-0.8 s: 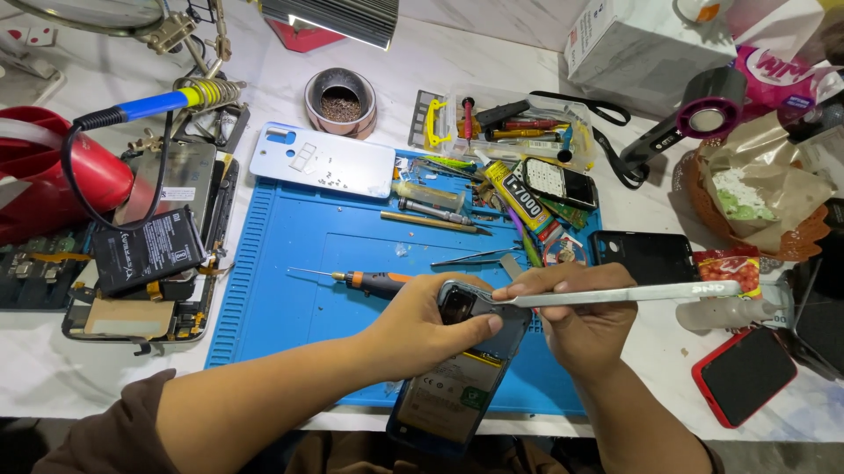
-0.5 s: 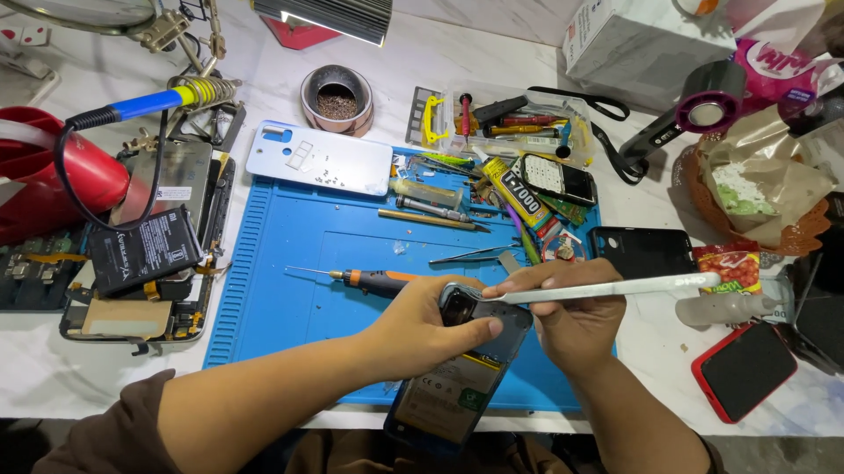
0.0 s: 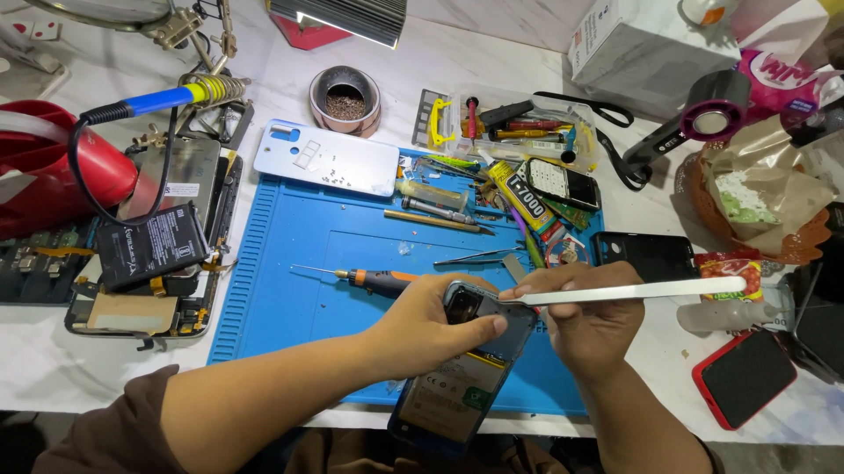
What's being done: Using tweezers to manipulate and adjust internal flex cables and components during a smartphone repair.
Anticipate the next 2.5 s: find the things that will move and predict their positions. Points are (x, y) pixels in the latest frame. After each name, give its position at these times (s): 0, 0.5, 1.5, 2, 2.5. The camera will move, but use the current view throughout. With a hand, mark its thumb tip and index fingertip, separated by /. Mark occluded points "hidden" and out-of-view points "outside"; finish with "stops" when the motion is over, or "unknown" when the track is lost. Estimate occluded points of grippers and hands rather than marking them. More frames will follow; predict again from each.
left hand: (507, 321)/(508, 315) (502, 327)/(504, 318) (502, 327)/(508, 312) (502, 329)/(503, 322) (508, 327)/(495, 334)
right hand: (564, 309)/(571, 288) (549, 304)/(552, 289) (567, 307)/(575, 292) (542, 313)/(550, 300) (541, 315)/(540, 304)

